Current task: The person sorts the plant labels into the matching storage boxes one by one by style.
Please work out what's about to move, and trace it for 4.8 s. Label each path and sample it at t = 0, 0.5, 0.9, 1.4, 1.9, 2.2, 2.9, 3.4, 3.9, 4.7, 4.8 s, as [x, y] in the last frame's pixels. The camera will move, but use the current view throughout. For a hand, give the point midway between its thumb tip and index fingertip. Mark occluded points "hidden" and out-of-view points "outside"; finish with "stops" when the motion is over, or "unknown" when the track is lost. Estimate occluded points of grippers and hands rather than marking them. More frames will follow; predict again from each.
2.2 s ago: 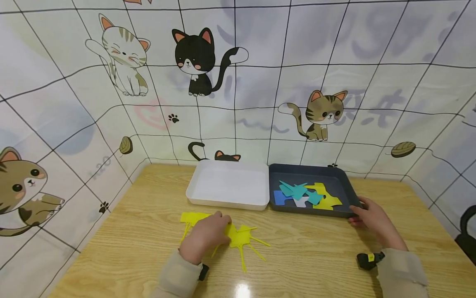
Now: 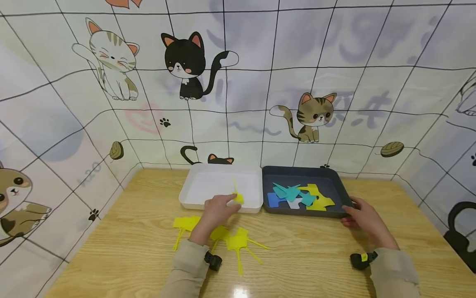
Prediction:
yellow T-shaped plant label: [242, 233] [242, 233] [242, 233] [242, 233] [242, 233] [242, 233] [242, 235] [241, 232] [234, 223] [214, 185] [214, 185]
left hand: [242, 201] [242, 206] [242, 206] [239, 200] [237, 210] [238, 231] [241, 244] [244, 236] [240, 216] [217, 189] [218, 190]

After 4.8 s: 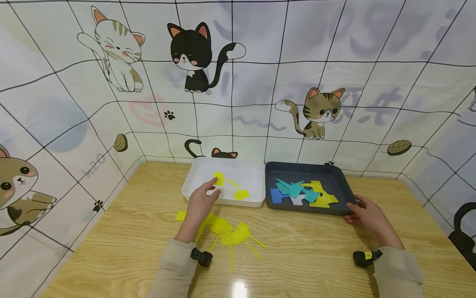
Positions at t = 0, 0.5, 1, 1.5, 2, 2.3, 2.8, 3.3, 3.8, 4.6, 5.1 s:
yellow T-shaped plant label: [218, 180] [223, 182] [222, 190] stops
yellow T-shaped plant label: [243, 228] [243, 228] [243, 228] [243, 228] [243, 228] [243, 228] [246, 231] [245, 231] [243, 227] [233, 201] [226, 191]
left hand: [222, 185] [228, 196] [231, 203] [232, 202] [240, 204] [246, 221] [245, 233] [243, 230] [246, 232] [233, 197] [229, 190]

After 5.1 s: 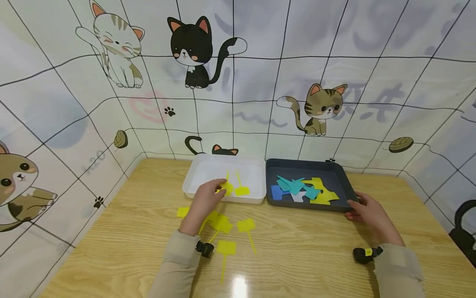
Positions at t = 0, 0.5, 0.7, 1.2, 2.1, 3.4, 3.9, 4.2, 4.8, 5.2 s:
yellow T-shaped plant label: [246, 227] [246, 227] [246, 227] [246, 227] [246, 227] [251, 227] [252, 225] [253, 224] [252, 228] [260, 229]
left hand: [229, 187] [230, 194] [230, 197] [230, 196] [240, 197] [250, 224] [251, 224] [252, 223] [251, 222] [256, 230]

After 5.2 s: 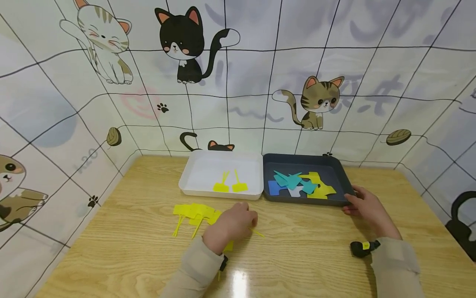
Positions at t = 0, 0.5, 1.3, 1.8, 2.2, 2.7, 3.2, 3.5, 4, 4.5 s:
yellow T-shaped plant label: [251, 229] [242, 222] [243, 222] [242, 223] [240, 222] [240, 224] [239, 225] [240, 225] stops
left hand: [252, 227] [242, 219] [246, 220] [243, 220] [243, 222] [243, 221] [239, 223] stops

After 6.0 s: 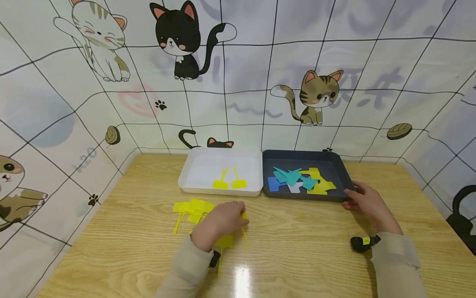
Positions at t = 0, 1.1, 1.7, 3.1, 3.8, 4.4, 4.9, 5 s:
yellow T-shaped plant label: [243, 219] [208, 177] [208, 184] stops
yellow T-shaped plant label: hidden hidden hidden [208, 208] [209, 206] [208, 207] [207, 186] [207, 183]
left hand: [248, 221] [210, 176] [212, 187] [212, 199] [210, 208] [212, 209] [212, 189] [210, 187]

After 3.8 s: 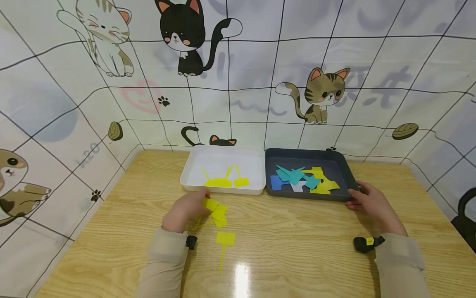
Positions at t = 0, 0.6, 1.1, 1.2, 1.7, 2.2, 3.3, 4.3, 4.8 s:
yellow T-shaped plant label: [211, 204] [210, 205] [210, 184] [209, 180] [208, 183] [209, 176] [219, 176] stops
left hand: [213, 206] [214, 206] [215, 187] [213, 185] [211, 179] [210, 178] [216, 180] [187, 199] [191, 202]

